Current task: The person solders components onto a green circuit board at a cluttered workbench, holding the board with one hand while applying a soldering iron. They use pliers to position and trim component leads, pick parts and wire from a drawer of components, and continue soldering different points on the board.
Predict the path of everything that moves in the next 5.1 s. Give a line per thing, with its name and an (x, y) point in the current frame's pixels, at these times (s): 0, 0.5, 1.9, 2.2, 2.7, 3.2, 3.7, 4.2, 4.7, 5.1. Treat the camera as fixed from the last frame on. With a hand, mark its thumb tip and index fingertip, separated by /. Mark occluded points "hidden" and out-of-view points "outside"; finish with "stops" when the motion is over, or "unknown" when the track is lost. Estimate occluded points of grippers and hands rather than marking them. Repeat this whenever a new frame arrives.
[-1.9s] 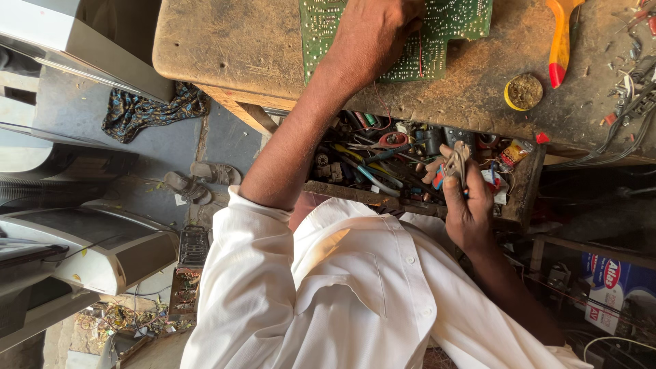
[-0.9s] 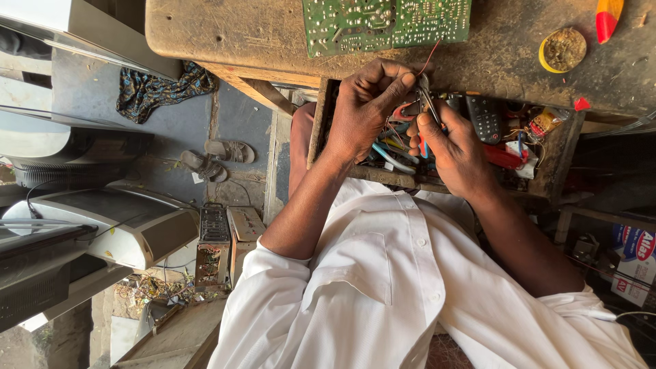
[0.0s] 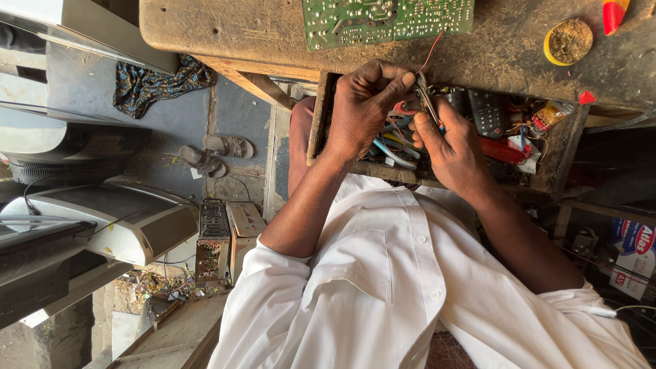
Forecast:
wire cutters with blue and red handles: (427, 105) (427, 104) (475, 123) (476, 118) (480, 73) (478, 57) (478, 60) (477, 56) (546, 48) (463, 130)
short red wire: (432, 52) (428, 52) (429, 42) (440, 37) (460, 28) stops
left hand: (407, 80)/(410, 80) (407, 79)/(411, 79) (408, 72)/(423, 44) (428, 65)/(437, 39) (457, 38)/(460, 18) (456, 41)/(460, 21) (456, 40)/(459, 21) (458, 36)/(461, 19) (456, 36)/(456, 18) (450, 32)/(451, 14)
right hand: (417, 115)/(410, 109) (417, 116)/(410, 110) (459, 128)/(460, 114) (463, 120)/(470, 106) (478, 75)/(501, 44) (477, 62)/(499, 35) (481, 68)/(495, 43) (480, 67)/(492, 43) (532, 48)/(539, 50) (456, 132)/(470, 118)

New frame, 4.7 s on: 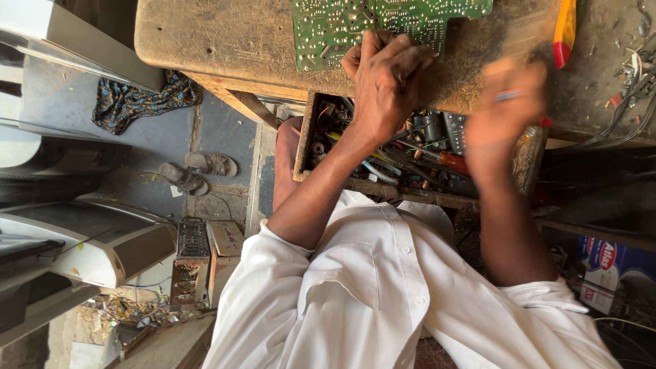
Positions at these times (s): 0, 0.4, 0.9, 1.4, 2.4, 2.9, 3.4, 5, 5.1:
wire cutters with blue and red handles: (509, 77) (442, 146) (469, 139) stops
round yellow flux tin: (522, 76) (522, 76) (522, 76) (511, 67) (451, 70) (511, 66) (524, 71) stops
left hand: (433, 64)/(433, 49) (427, 60)/(428, 45) (430, 58)/(429, 49) (432, 67)/(429, 54) (436, 68)/(428, 57) (423, 66)/(421, 56) (413, 50)/(408, 33) (417, 22)/(411, 15) (417, 25)/(411, 19)
right hand: (497, 77)/(504, 79) (434, 150)/(447, 137) (538, 96)/(561, 84) (485, 85)/(534, 56) (439, 86)/(468, 56) (483, 83)/(535, 54) (600, 122)/(639, 115) unknown

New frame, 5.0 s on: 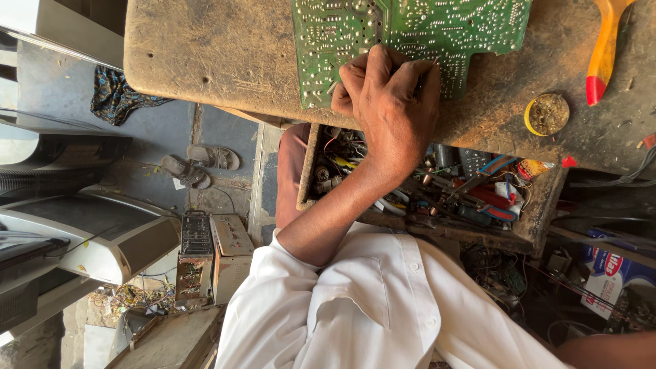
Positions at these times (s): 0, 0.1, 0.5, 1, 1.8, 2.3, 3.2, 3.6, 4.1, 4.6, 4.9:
soldering iron: hidden hidden (641, 124) (601, 146) (570, 137) stops
left hand: (434, 71)/(428, 64) (434, 73)/(428, 67) (436, 80)/(438, 71) (438, 99)/(451, 74) (447, 98)/(443, 75) (444, 103)/(446, 78) stops

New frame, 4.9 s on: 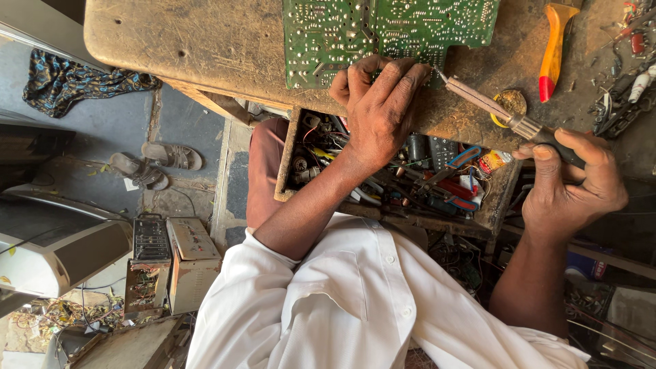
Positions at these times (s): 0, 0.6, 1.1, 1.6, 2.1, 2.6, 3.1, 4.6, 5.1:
soldering iron: (524, 127) (522, 127) (559, 127) (569, 128) (585, 117) (570, 102) (535, 75) (538, 47) (540, 43)
left hand: (418, 93)/(423, 63) (419, 89)/(421, 62) (413, 82)/(415, 58) (410, 76)/(411, 52) (414, 61)/(412, 53) (417, 60)/(413, 54) (414, 62)/(408, 60) (412, 63)/(405, 67) (414, 64)/(406, 68)
right hand: (544, 140)/(557, 139) (543, 138)/(557, 137) (576, 153)/(591, 144) (583, 161)/(599, 149) (602, 159)/(586, 157) (596, 131)/(577, 137) (572, 98)/(581, 85) (572, 54)/(577, 42) (574, 51)/(580, 39)

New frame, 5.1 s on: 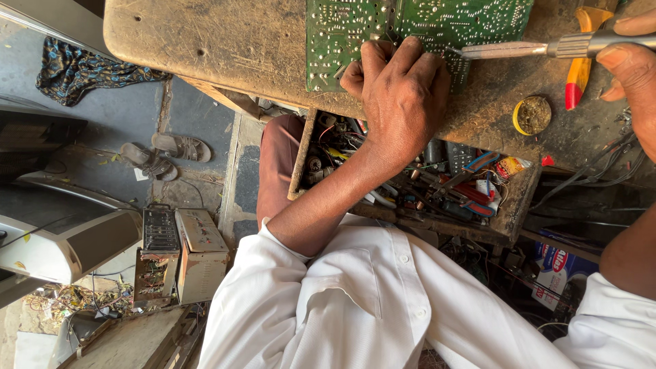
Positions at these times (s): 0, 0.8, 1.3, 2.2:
soldering iron: (572, 46) (570, 49) (555, 53) (542, 67)
right hand: (609, 56)/(616, 42) (600, 64)/(607, 40) (596, 70)/(595, 61) (583, 95)/(582, 82)

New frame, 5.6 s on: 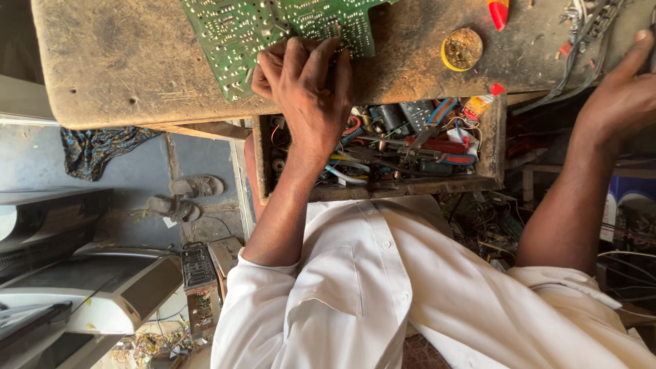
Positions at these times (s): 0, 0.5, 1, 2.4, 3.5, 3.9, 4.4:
longer red wire: hidden hidden hidden (311, 134) (369, 137) (286, 114) (330, 120)
thin green wire: hidden hidden hidden hidden (373, 144) (391, 138) hidden
left hand: (346, 53)/(337, 39) (345, 74)/(345, 52) (332, 95)/(323, 69) (290, 137)/(286, 130) (364, 146)/(364, 129) (292, 127)/(293, 122) (330, 132)/(333, 131)

